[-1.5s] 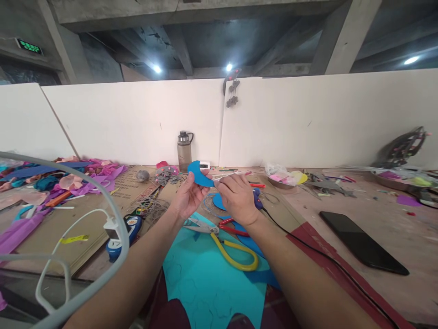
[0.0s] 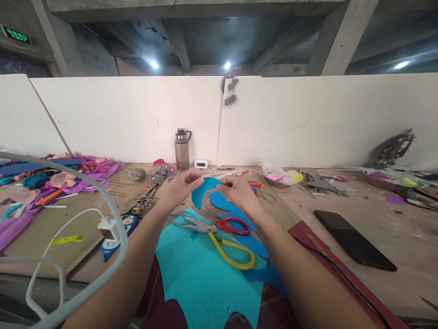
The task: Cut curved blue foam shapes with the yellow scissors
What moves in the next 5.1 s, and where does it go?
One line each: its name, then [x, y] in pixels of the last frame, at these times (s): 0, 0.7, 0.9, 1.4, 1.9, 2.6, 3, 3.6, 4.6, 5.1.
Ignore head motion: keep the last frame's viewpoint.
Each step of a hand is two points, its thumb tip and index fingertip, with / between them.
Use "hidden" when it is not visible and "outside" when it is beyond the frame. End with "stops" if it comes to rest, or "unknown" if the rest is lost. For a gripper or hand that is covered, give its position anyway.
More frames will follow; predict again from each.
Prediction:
blue crescent foam piece: [202, 187] [204, 182] [204, 182] [205, 179] [205, 178] [205, 179] [204, 183] [187, 184] [182, 178] [179, 176]
scissors with yellow and red handles: [220, 237] [220, 237] [220, 237] [220, 237] [220, 237] [220, 237] [220, 237] [220, 237] [222, 236] [247, 197]
left hand: [204, 181]/[203, 177] [210, 184]/[206, 190] [209, 183]/[206, 190] [207, 181]/[206, 187] [207, 182]/[206, 189] [210, 183]/[210, 189] [210, 186]/[210, 188] [190, 172]/[185, 176] [185, 168]/[183, 172] [180, 164]/[177, 169]
right hand: [217, 185]/[220, 190] [210, 184]/[209, 175] [210, 184]/[209, 173] [209, 183]/[210, 168] [211, 181]/[210, 170] [213, 178]/[214, 182] [210, 182]/[213, 190] [209, 202]/[210, 207] [235, 244]/[220, 228] [236, 197]/[236, 179]

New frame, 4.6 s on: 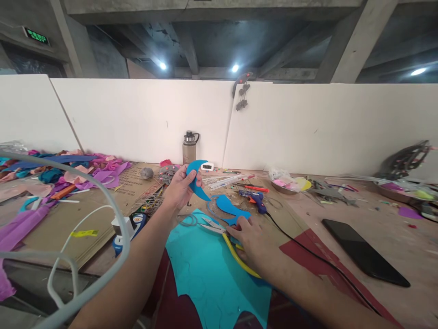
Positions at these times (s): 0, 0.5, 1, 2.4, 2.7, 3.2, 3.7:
blue crescent foam piece: [194, 180] [190, 177] [204, 189] [213, 192] stops
scissors with yellow and red handles: [230, 239] [259, 202] [241, 198] [234, 199] [234, 200] [233, 200] [247, 192]
left hand: [198, 170]/[195, 173] [192, 166]/[189, 170] [208, 178]/[205, 182] [214, 181]/[212, 185] stops
right hand: [242, 247]/[227, 231] [248, 202]/[247, 183] [231, 195]/[228, 191] [235, 201]/[229, 191] [236, 201]/[230, 191] [237, 202]/[230, 191] [235, 190]/[234, 193]

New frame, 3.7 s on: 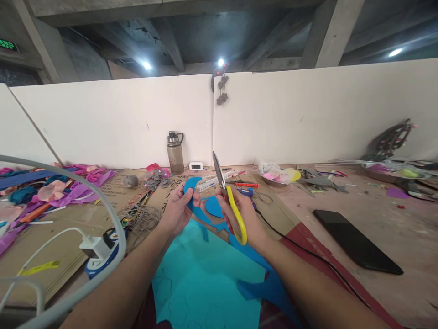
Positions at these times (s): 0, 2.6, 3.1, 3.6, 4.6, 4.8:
blue crescent foam piece: [192, 199] [196, 196] [198, 195] [188, 181] [185, 167] [184, 169]
scissors with yellow and red handles: [228, 196] [230, 202] [233, 200] [228, 199] [220, 198] [219, 198]
left hand: [194, 188]/[193, 192] [208, 205]/[206, 205] [208, 198]/[207, 207] [199, 180]/[196, 186] [194, 166]/[194, 169] [194, 168]/[194, 169]
right hand: [216, 195]/[216, 197] [213, 204]/[216, 201] [214, 203]/[222, 194] unknown

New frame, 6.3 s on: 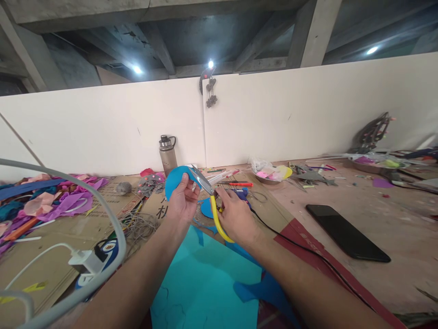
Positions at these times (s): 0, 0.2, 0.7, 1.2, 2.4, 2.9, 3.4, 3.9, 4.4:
blue crescent foam piece: [176, 175] [176, 176] [176, 196] [195, 187] [209, 193] [207, 192] [195, 184] [203, 191] [203, 184]
scissors with yellow and red handles: [213, 200] [214, 200] [216, 205] [229, 192] hidden [226, 198] [229, 192] [230, 193] [238, 189]
left hand: [186, 173]/[186, 176] [187, 173]/[186, 176] [176, 176]/[174, 193] [201, 190]/[195, 193] [206, 198]/[209, 189] [206, 192]/[210, 186] [200, 183]/[199, 185] [208, 186]/[203, 189] [203, 184]/[201, 183]
right hand: [218, 205]/[214, 194] [217, 202]/[214, 195] [208, 204]/[207, 203] [210, 200]/[217, 187] unknown

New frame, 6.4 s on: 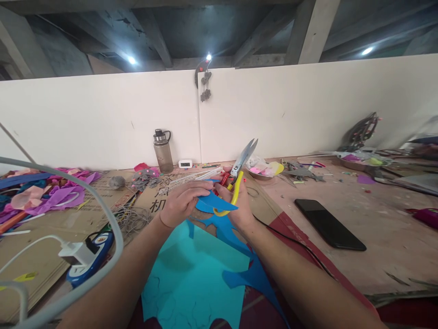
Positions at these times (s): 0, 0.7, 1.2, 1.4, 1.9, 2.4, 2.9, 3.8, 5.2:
blue crescent foam piece: [214, 202] [205, 177] [213, 181] [212, 182] [211, 183] [211, 181] [204, 179] [187, 172] [211, 185]
scissors with yellow and red handles: [235, 180] [232, 181] [232, 182] [231, 181] [231, 181] [231, 181] [227, 182] [200, 232] [200, 232]
left hand: [203, 198]/[211, 194] [201, 182]/[199, 183] unknown
right hand: [215, 182]/[225, 171] [213, 184]/[224, 172] [214, 184]/[224, 175] [214, 184]/[224, 176] [214, 183]/[225, 175] [213, 184]/[224, 179] [211, 184]/[221, 175] [207, 198]/[207, 205] [206, 190]/[203, 178]

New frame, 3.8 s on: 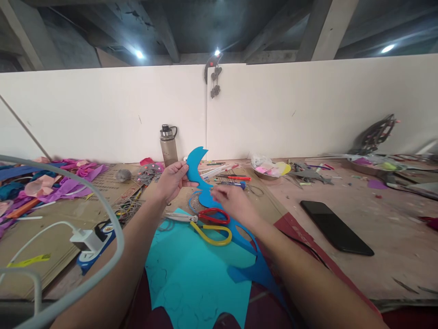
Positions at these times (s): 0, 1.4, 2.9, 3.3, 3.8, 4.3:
blue crescent foam piece: [194, 167] [217, 181] [201, 176] [205, 179] [213, 182] [216, 187]
left hand: [193, 165]/[193, 171] [220, 195]/[222, 188] [206, 180]/[206, 173] [213, 188]/[210, 178] [217, 192]/[214, 175] [213, 190]/[218, 176]
right hand: [213, 194]/[212, 201] [212, 186]/[210, 174] [218, 180]/[215, 178] [204, 196]/[207, 186] [205, 200]/[211, 196] [206, 199]/[207, 192]

